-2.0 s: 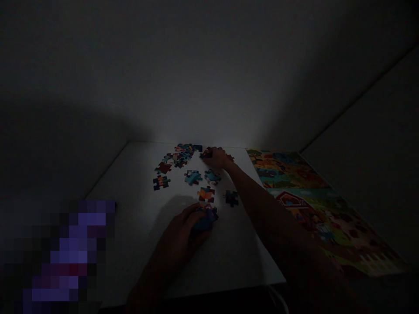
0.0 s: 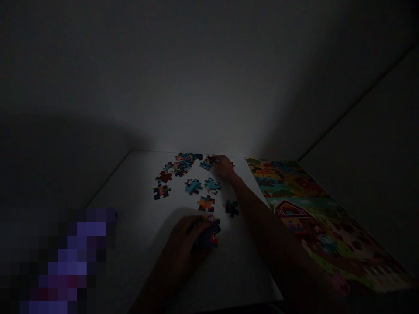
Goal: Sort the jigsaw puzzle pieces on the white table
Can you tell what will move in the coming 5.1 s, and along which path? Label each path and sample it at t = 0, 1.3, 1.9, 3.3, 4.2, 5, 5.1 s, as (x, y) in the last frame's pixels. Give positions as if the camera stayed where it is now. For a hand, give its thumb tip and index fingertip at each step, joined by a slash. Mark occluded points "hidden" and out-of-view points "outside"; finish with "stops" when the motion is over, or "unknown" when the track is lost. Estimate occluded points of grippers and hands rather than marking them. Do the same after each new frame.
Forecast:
light blue puzzle piece: (208, 163) (205, 202) hidden hidden hidden hidden hidden
dark blue edge puzzle piece: (198, 157) (198, 157) (198, 157) (205, 170) hidden hidden hidden
left hand: (203, 246)/(211, 224) (202, 242)/(191, 208) (204, 243)/(208, 217) (203, 244)/(206, 219) (203, 244)/(207, 217) (202, 246)/(209, 219) (201, 247)/(201, 214)
right hand: (215, 163)/(212, 158) (210, 199)/(208, 193) (204, 166)/(199, 163) (205, 177)/(203, 170) (198, 248)/(197, 225) (197, 257)/(198, 235) (196, 255)/(197, 228)

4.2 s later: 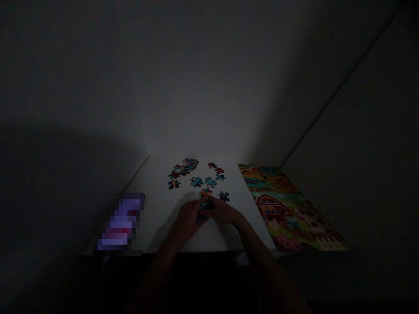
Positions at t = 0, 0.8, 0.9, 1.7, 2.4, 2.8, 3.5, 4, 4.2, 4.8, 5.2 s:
stack of puzzle pieces: (206, 208) (203, 207) (203, 208) (192, 205) (192, 205) (194, 209) (200, 215) stops
white and teal puzzle piece: hidden hidden hidden hidden hidden hidden (179, 168) (191, 170) (198, 186) (199, 212) (200, 210)
left hand: (203, 218)/(206, 199) (203, 218)/(208, 199) (202, 218)/(203, 195) (188, 215)/(184, 195) (189, 215)/(186, 200) (190, 222)/(190, 195) (200, 226)/(205, 201) (198, 227)/(199, 203) (195, 224)/(197, 204) (196, 220)/(195, 201) (197, 220)/(199, 204)
right hand: (201, 215)/(200, 205) (200, 215)/(200, 206) (199, 215)/(200, 202) (193, 214)/(194, 191) (196, 214)/(192, 197) unknown

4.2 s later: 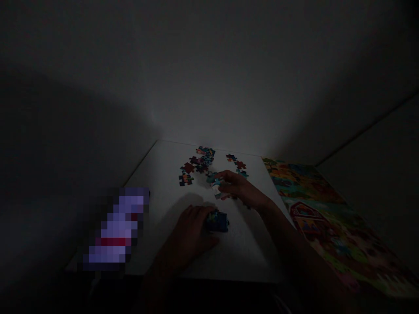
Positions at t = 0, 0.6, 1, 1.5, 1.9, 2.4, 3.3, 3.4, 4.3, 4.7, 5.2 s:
navy puzzle piece: hidden hidden hidden hidden hidden hidden hidden hidden (212, 159) (212, 158) (205, 166)
white and teal puzzle piece: (218, 188) (218, 222) (219, 220) (218, 220) (218, 222) (219, 220) hidden hidden hidden hidden hidden
purple puzzle piece: hidden hidden hidden (202, 161) (199, 162) (217, 200) (220, 219) (219, 218) hidden hidden hidden
teal patterned puzzle piece: hidden hidden hidden hidden hidden hidden (214, 164) (215, 162) (220, 219) stops
left hand: (212, 238)/(216, 211) (215, 233)/(213, 206) (215, 233)/(217, 212) (216, 234)/(216, 212) (218, 233)/(215, 213) (217, 233)/(215, 212) (217, 231)/(219, 212) (217, 231)/(218, 212) (220, 231)/(211, 197) (216, 229)/(216, 207) (217, 230)/(220, 211)
right hand: (217, 190)/(216, 179) (215, 214)/(219, 210) (215, 182)/(213, 182) (208, 158)/(205, 155) (197, 164)/(200, 159) (216, 195)/(217, 189) (215, 165)/(218, 163) (219, 163)/(220, 162) (214, 211)/(207, 204) (213, 163)/(213, 160) (208, 160)/(208, 159)

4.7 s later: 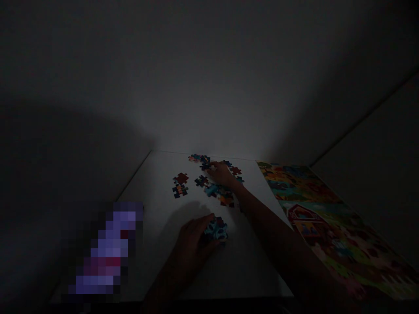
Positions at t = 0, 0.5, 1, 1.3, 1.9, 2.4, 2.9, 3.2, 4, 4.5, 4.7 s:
navy puzzle piece: (206, 166) (200, 175) stops
blue puzzle piece with orange streak: hidden hidden (213, 163) (220, 176) (216, 229) (219, 230) (220, 230) (218, 231) (217, 229) hidden hidden
blue puzzle piece with yellow marks: hidden hidden hidden hidden (206, 161) (207, 159) (208, 166) (216, 174) (229, 180) (218, 235) (218, 234)
left hand: (214, 240)/(212, 216) (215, 242)/(217, 220) (214, 242)/(219, 222) (215, 242)/(214, 216) (216, 241)/(214, 214) (212, 243)/(217, 224) (215, 243)/(218, 223) (216, 243)/(218, 223) (216, 240)/(218, 222) (217, 241)/(218, 216) (213, 238)/(216, 217)
right hand: (208, 169)/(208, 166) (203, 167)/(203, 166) (212, 168)/(212, 162) (220, 176)/(220, 172) (216, 186)/(215, 187) (205, 164)/(204, 158) (208, 173)/(206, 164) (212, 178)/(215, 171) (224, 179)/(224, 173) (216, 224)/(218, 221) (216, 206)/(214, 209)

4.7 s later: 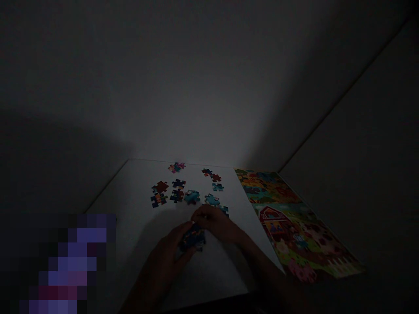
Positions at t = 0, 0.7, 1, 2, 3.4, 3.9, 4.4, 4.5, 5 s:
turquoise puzzle piece: (192, 197) (192, 197) (192, 197) (192, 197) (192, 197) (185, 201) (200, 199) (198, 199) (204, 189)
pale blue puzzle piece: (212, 201) hidden hidden hidden (220, 193) (228, 193) (228, 193) (228, 193) hidden
pink puzzle piece: (180, 166) (177, 173) (176, 176) (190, 173) stops
teal and coral puzzle piece: (174, 168) (162, 176) stops
navy puzzle piece: (179, 184) hidden hidden (181, 185) (187, 181) stops
left hand: (190, 245)/(193, 223) (190, 254)/(195, 227) (191, 252)/(196, 227) stops
right hand: (193, 213)/(192, 216) (158, 182)/(166, 172) (177, 178)/(176, 175) (185, 191)/(185, 185) (220, 191)/(218, 187) (187, 207)/(186, 202) (202, 202)/(202, 191) (200, 207)/(198, 193) (218, 193)/(218, 184)

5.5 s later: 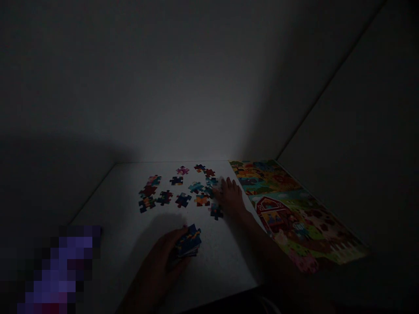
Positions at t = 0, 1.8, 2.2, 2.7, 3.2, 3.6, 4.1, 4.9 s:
orange puzzle piece: (203, 200) (169, 191) (156, 183) (156, 183) (156, 183) (156, 183) (156, 183) hidden
dark teal puzzle piece: (217, 211) (178, 200) (160, 192) (160, 192) (160, 192) (160, 192) (160, 192) hidden
turquoise puzzle piece: (196, 188) (161, 179) hidden hidden hidden hidden hidden hidden
left hand: (183, 254)/(186, 230) (175, 206)/(161, 191) (152, 193)/(143, 187) (160, 195)/(155, 185) (152, 199)/(152, 193) (140, 196)/(140, 188) (143, 200)/(143, 193) (163, 196)/(165, 185)
right hand: (213, 191)/(220, 180) (172, 174)/(171, 171) (176, 200)/(179, 185) (168, 173)/(166, 172) (173, 191)/(170, 189) (185, 214)/(179, 209) (192, 212)/(187, 213) (180, 247)/(178, 221)

